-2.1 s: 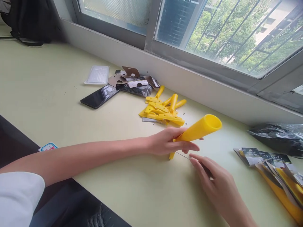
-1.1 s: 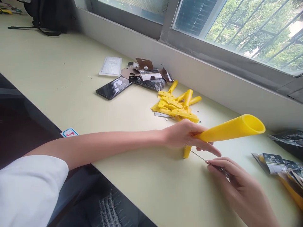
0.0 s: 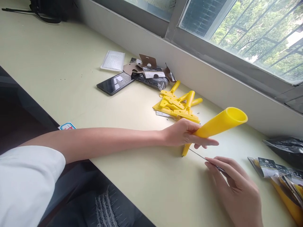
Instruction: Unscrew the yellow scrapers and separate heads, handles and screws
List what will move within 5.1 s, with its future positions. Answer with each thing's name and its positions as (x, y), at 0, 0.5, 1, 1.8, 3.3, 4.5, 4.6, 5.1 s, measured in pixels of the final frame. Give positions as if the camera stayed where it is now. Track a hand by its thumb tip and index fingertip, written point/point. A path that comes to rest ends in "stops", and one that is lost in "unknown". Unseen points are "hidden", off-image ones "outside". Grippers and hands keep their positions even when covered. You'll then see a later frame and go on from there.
yellow scraper with hollow handle: (208, 129) (204, 126) (207, 126) (205, 125) (208, 127) (209, 128) (209, 128) (204, 123)
thin screwdriver: (210, 163) (204, 161) (204, 160) (208, 161) (207, 158) stops
yellow scraper clamp plate: (187, 149) (182, 149) (182, 149) (180, 147) (183, 147) (183, 148) (183, 148) (183, 146)
left hand: (221, 148)/(204, 148) (221, 143)/(204, 149) (222, 142)/(205, 147) (220, 140)/(200, 144) (221, 145)/(197, 143) (218, 147)/(197, 143) (218, 148)/(197, 143) (218, 139)/(201, 143)
right hand: (210, 167)/(207, 165) (212, 170)/(203, 163) (204, 163)/(204, 162) (210, 166)/(206, 160) (210, 164)/(207, 160) (208, 162)/(210, 159) (205, 160)/(206, 157) (212, 164)/(205, 157)

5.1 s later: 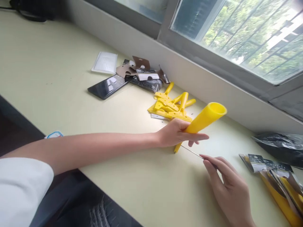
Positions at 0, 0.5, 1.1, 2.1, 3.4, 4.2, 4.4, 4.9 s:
yellow scraper with hollow handle: (197, 124) (190, 121) (194, 116) (199, 108) (199, 99) (198, 95) (198, 94) (197, 99)
thin screwdriver: (202, 158) (203, 158) (207, 156) (207, 162) (196, 152) (196, 141) (192, 142) (191, 143)
yellow scraper clamp plate: (178, 148) (187, 144) (200, 142) (197, 142) (197, 134) (192, 129) (191, 129) (193, 131)
metal scraper blade: hidden hidden hidden (198, 146) (198, 137) (192, 133) (192, 132) (193, 134)
left hand: (211, 140)/(195, 144) (206, 132)/(196, 143) (205, 128)/(197, 139) (206, 113)/(187, 130) (209, 107)/(188, 123) (205, 100)/(187, 118) (204, 100)/(187, 117) (206, 109)/(186, 120)
right hand: (206, 164)/(200, 157) (208, 162)/(199, 155) (214, 161)/(202, 157) (209, 162)/(204, 167) (198, 152)/(194, 165) (199, 144)/(195, 148) (193, 142)/(190, 150) (191, 142)/(188, 147)

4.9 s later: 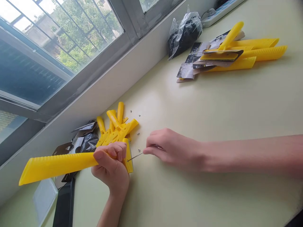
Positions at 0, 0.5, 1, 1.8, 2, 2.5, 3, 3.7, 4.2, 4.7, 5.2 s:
yellow scraper with hollow handle: (80, 161) (82, 160) (84, 161) (113, 146) (112, 146) (108, 148) (107, 151) (114, 148) (97, 157) (82, 156) (88, 146)
thin screwdriver: (147, 151) (147, 150) (147, 149) (152, 142) (156, 143) (158, 141) (157, 143) (159, 146) (153, 137) (150, 139) (147, 149)
yellow scraper clamp plate: (128, 156) (127, 157) (127, 160) (126, 173) (126, 176) (126, 180) (127, 180) (127, 178) (114, 180) (107, 175) (126, 156)
metal scraper blade: (132, 156) (132, 156) hidden hidden hidden hidden hidden hidden hidden (130, 163) (130, 163)
left hand: (96, 151)/(116, 158) (95, 151)/(116, 159) (100, 151)/(118, 156) (123, 144)/(129, 146) (121, 149)/(130, 151) (116, 156)/(128, 155) (114, 157)/(128, 154) (119, 150)/(130, 153) (104, 151)/(120, 156) (93, 154)/(115, 148) (102, 144)/(117, 146)
right hand: (145, 152)/(151, 156) (143, 151)/(156, 157) (145, 149)/(154, 155) (150, 145)/(154, 143) (153, 146)/(159, 142) (157, 145)/(158, 140) (153, 146)/(157, 140) (151, 148)/(165, 148) (151, 138)/(159, 140) (151, 139)/(154, 144) (149, 151)/(154, 156)

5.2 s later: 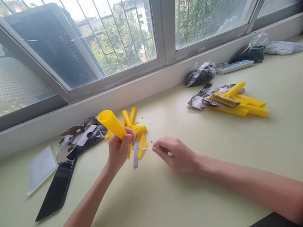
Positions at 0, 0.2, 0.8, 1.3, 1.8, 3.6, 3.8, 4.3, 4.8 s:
yellow scraper with hollow handle: (118, 131) (112, 128) (104, 129) (110, 127) (112, 127) (115, 148) stops
thin screwdriver: (154, 149) (152, 149) (159, 148) (159, 146) (160, 147) (157, 132) (158, 132) (206, 101) (234, 97)
yellow scraper clamp plate: (142, 146) (142, 146) (142, 146) (142, 146) (142, 146) (149, 140) (146, 138) (120, 144) (125, 164)
left hand: (129, 133)/(133, 139) (119, 129)/(129, 136) (95, 118)/(111, 130) (111, 121)/(119, 129) (126, 127)/(122, 128) (150, 144)/(143, 147) (146, 139)/(141, 143) (124, 141)/(123, 142) (145, 163)/(155, 164)
right hand: (155, 150)/(157, 156) (154, 150)/(155, 155) (159, 146)/(161, 153) (159, 145)/(162, 152) (159, 146)/(163, 153) (160, 133)/(160, 137) (160, 132)/(161, 137) (200, 104)/(204, 102) (234, 99)/(239, 102)

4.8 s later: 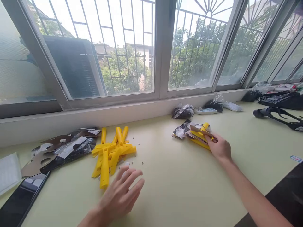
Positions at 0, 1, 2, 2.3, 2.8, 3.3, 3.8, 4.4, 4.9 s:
thin screwdriver: (205, 133) (150, 183) (174, 138) (97, 122) (153, 157) (147, 180) (148, 171) (146, 169) (144, 173)
yellow scraper with rounded handle: (203, 131) (153, 173) (145, 177) (144, 179) (142, 175) (138, 169) (130, 162) (128, 160) (130, 156)
cardboard scraper sleeve: (198, 133) (148, 170) (167, 132) (94, 119) (84, 133) stops
left hand: (133, 183)/(142, 183) (142, 174)/(135, 178) (145, 184)/(136, 170) (142, 180)/(135, 168) (140, 177)/(135, 165) (135, 177)/(133, 166) (129, 174)/(129, 165) (127, 173)/(128, 160) (127, 174)/(133, 160)
right hand: (204, 135)/(208, 138) (155, 181)/(157, 192) (166, 134)/(172, 142) (96, 123)/(99, 129) (158, 157)/(155, 158) (157, 179)/(148, 186) (150, 166)/(152, 178) (147, 175)/(147, 175) (141, 175)/(141, 178)

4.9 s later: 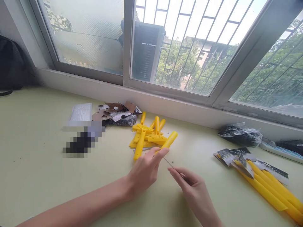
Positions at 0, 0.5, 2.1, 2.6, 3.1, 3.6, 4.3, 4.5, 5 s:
thin screwdriver: (175, 170) (180, 166) hidden (213, 201) (159, 141) (158, 143) (155, 138) (158, 135) (162, 136)
yellow scraper with rounded handle: (166, 146) (165, 149) (168, 154) (168, 157) (159, 152) stops
left hand: (159, 160)/(169, 151) (160, 159)/(167, 148) (163, 162)/(171, 150) (167, 162)/(163, 148) (162, 153)/(155, 143) stops
right hand: (173, 171)/(169, 172) (184, 172)/(179, 165) unknown

